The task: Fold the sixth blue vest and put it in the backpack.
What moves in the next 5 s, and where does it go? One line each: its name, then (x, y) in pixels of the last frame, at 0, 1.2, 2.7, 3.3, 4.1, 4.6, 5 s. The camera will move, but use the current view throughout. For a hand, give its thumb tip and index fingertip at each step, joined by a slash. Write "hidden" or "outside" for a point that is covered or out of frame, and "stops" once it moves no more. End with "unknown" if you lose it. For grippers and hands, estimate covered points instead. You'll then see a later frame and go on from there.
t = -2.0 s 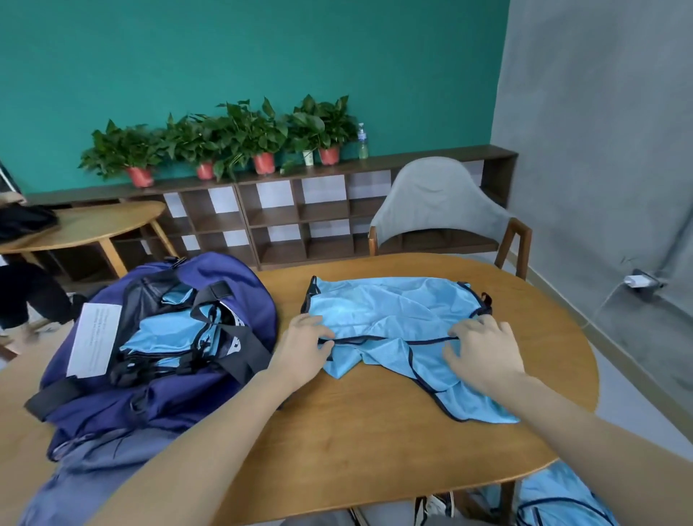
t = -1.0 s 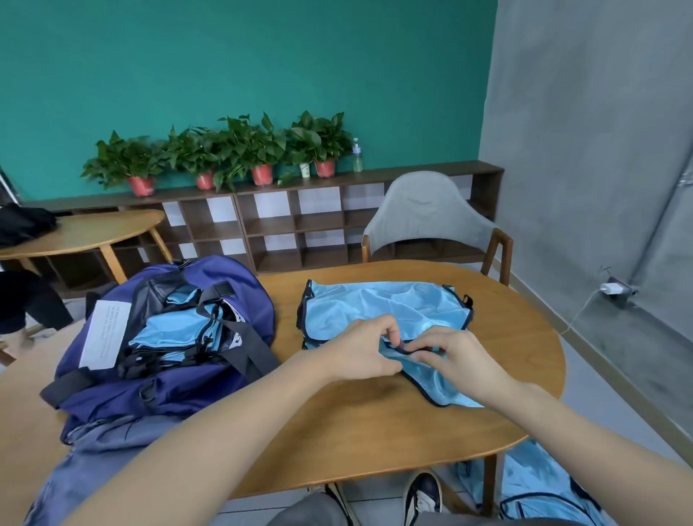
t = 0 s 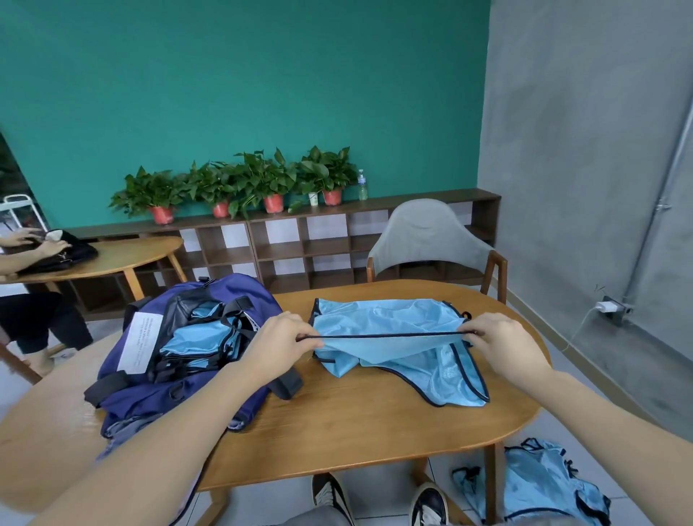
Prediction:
light blue vest with black trim: (398, 342) (389, 365) (390, 374) (391, 398) (396, 331) (388, 257) (351, 265)
left hand: (324, 341)/(324, 338) (361, 357)/(369, 347) (323, 424)/(330, 410) (329, 467)/(327, 463) (227, 151)/(238, 150) outside outside
right hand: (467, 335)/(459, 329) (380, 360)/(380, 352) (476, 430)/(453, 412) (459, 459)/(457, 452) (551, 201)/(570, 198) (627, 3)/outside (618, 6)/outside

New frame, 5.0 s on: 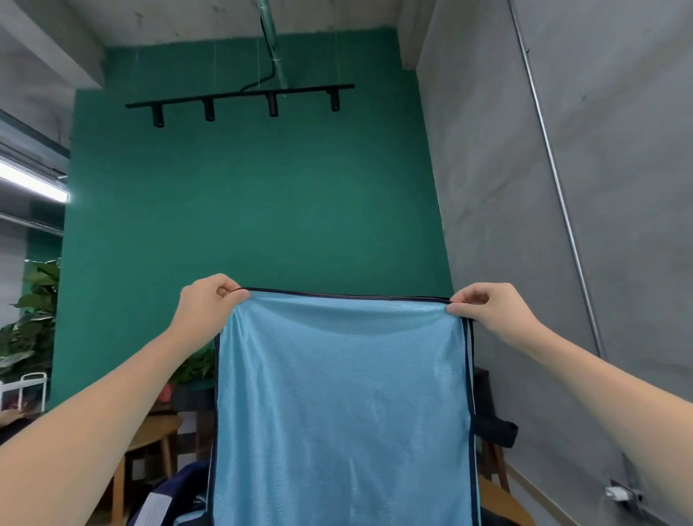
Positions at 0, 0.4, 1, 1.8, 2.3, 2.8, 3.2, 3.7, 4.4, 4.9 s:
light blue vest with black trim: (344, 428) (360, 440) (372, 508) (373, 409) (372, 394) outside outside outside outside outside
left hand: (248, 290)/(241, 297) (249, 326)/(247, 329) (300, 405)/(294, 407) (309, 332)/(309, 334) (304, 376)/(302, 374) outside outside (332, 482)/(327, 465) outside (356, 525)/(353, 512)
right hand: (446, 310)/(453, 308) (448, 313)/(454, 308) (436, 403)/(440, 401) (415, 330)/(418, 330) (435, 369)/(437, 367) outside outside (437, 481)/(441, 456) outside (386, 522)/outside

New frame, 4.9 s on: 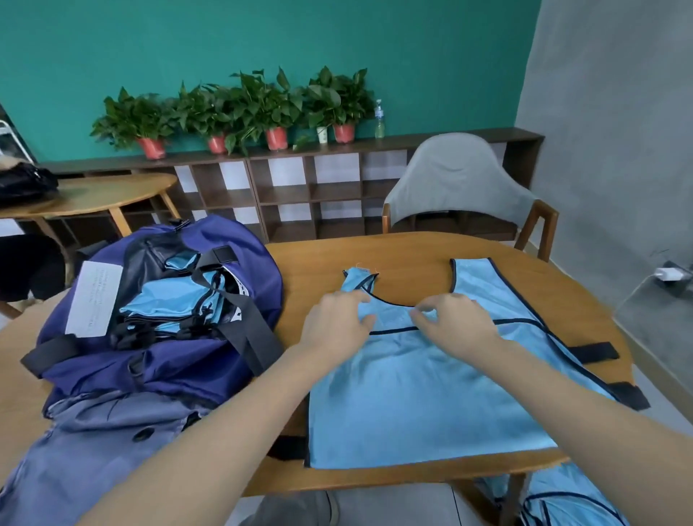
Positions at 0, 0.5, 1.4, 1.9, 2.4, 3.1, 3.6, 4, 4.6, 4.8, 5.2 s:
light blue vest with black trim: (433, 385) (419, 367) (411, 355) (410, 351) (410, 348) (409, 346) (409, 349) (411, 351) (411, 356) (410, 359) (422, 358)
left hand: (372, 313)/(368, 295) (363, 279)/(360, 279) (343, 252)/(354, 260) (346, 258)/(357, 262) (343, 256)/(346, 262) (339, 256)/(345, 255) (341, 265)/(341, 253) (347, 272)/(338, 248) (341, 279)/(339, 271) (338, 279)/(334, 269) (366, 297)/(360, 281)
right hand: (414, 309)/(415, 314) (372, 282)/(371, 271) (368, 267)/(365, 261) (364, 255)/(367, 268) (368, 260)/(363, 254) (366, 263)/(365, 254) (371, 271)/(369, 256) (367, 278)/(368, 257) (356, 289)/(361, 272) (354, 290)/(362, 271) (376, 285)/(381, 272)

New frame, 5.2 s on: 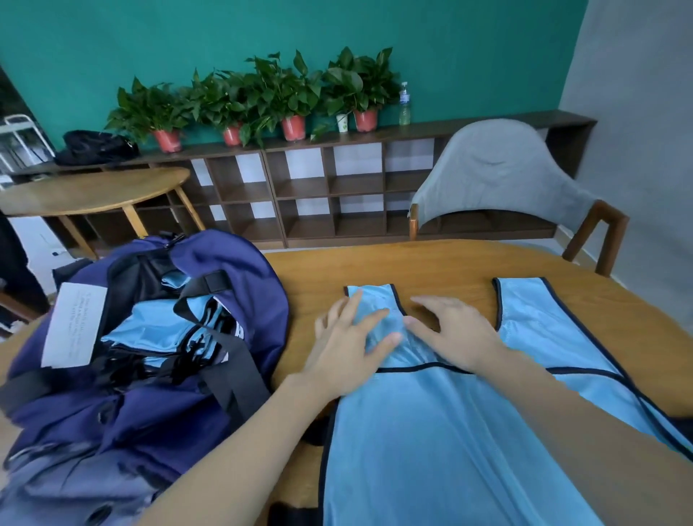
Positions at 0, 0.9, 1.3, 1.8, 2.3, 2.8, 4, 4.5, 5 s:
light blue vest with black trim: (466, 418) (493, 457) (499, 460) (502, 451) (479, 410) (472, 372) (464, 392) (465, 393) (480, 426)
left hand: (394, 334)/(385, 309) (378, 399)/(378, 377) (364, 399)/(366, 389) (355, 352)/(352, 353) (346, 335)/(349, 338) (352, 267)/(351, 272) (384, 319)/(380, 295) (423, 373)/(414, 343) outside/(376, 495)
right hand: (407, 317)/(411, 297) (616, 415)/(618, 393) (634, 413)/(648, 407) (653, 359)/(660, 351) (586, 342)/(592, 338) (592, 265)/(592, 265) (537, 386)/(581, 416) (533, 428)/(523, 389) outside/(588, 522)

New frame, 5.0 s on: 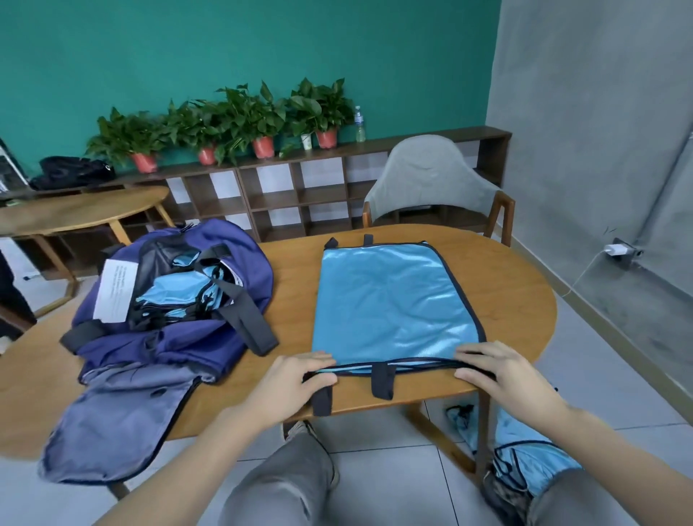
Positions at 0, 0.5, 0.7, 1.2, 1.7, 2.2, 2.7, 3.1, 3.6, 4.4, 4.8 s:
light blue vest with black trim: (390, 306) (392, 332) (393, 338) (413, 363) (398, 353) (396, 347) (384, 351) (383, 347) (383, 352) (389, 334) (387, 340)
left hand: (339, 377)/(336, 361) (337, 421)/(333, 394) (335, 412)/(335, 409) (324, 326)/(324, 323) (321, 322)/(319, 324) (320, 305)/(316, 307) (325, 306)/(315, 301) (321, 289)/(316, 282) (343, 314)/(327, 295) (369, 332)/(343, 305) (372, 324)/(368, 309)
right hand: (460, 370)/(453, 354) (479, 394)/(474, 379) (483, 389)/(479, 388) (473, 312)/(470, 311) (435, 308)/(434, 311) (429, 290)/(428, 291) (381, 307)/(388, 302) (359, 303)/(369, 262) (363, 317)/(364, 292) (401, 307)/(402, 297) (401, 308)/(399, 307)

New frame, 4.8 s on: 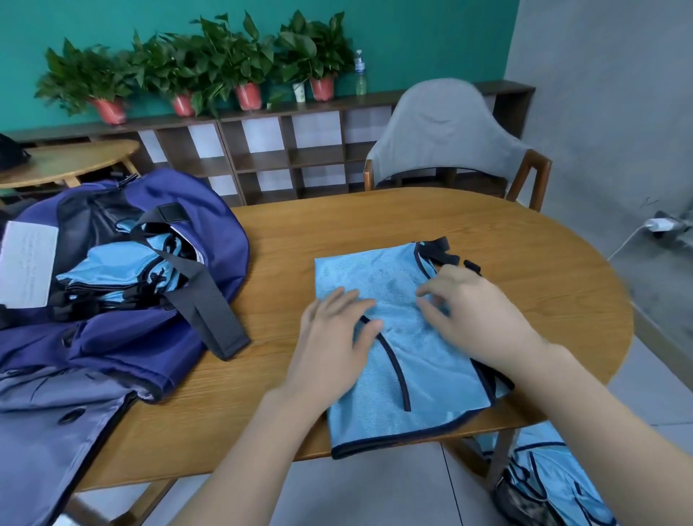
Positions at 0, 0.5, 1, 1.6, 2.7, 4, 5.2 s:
light blue vest with black trim: (401, 342) (398, 337) (397, 339) (421, 379) (415, 341) (387, 332) (425, 326)
left hand: (380, 319)/(374, 297) (405, 363)/(373, 304) (393, 410)/(387, 373) (371, 418)/(369, 407) (367, 296)/(365, 273) (458, 371)/(436, 316) (432, 328)/(410, 293)
right hand: (421, 297)/(418, 295) (407, 313)/(417, 277) (448, 401)/(443, 369) (505, 426)/(505, 429) (429, 284)/(440, 284) (482, 339)/(485, 343) (473, 292)/(486, 276)

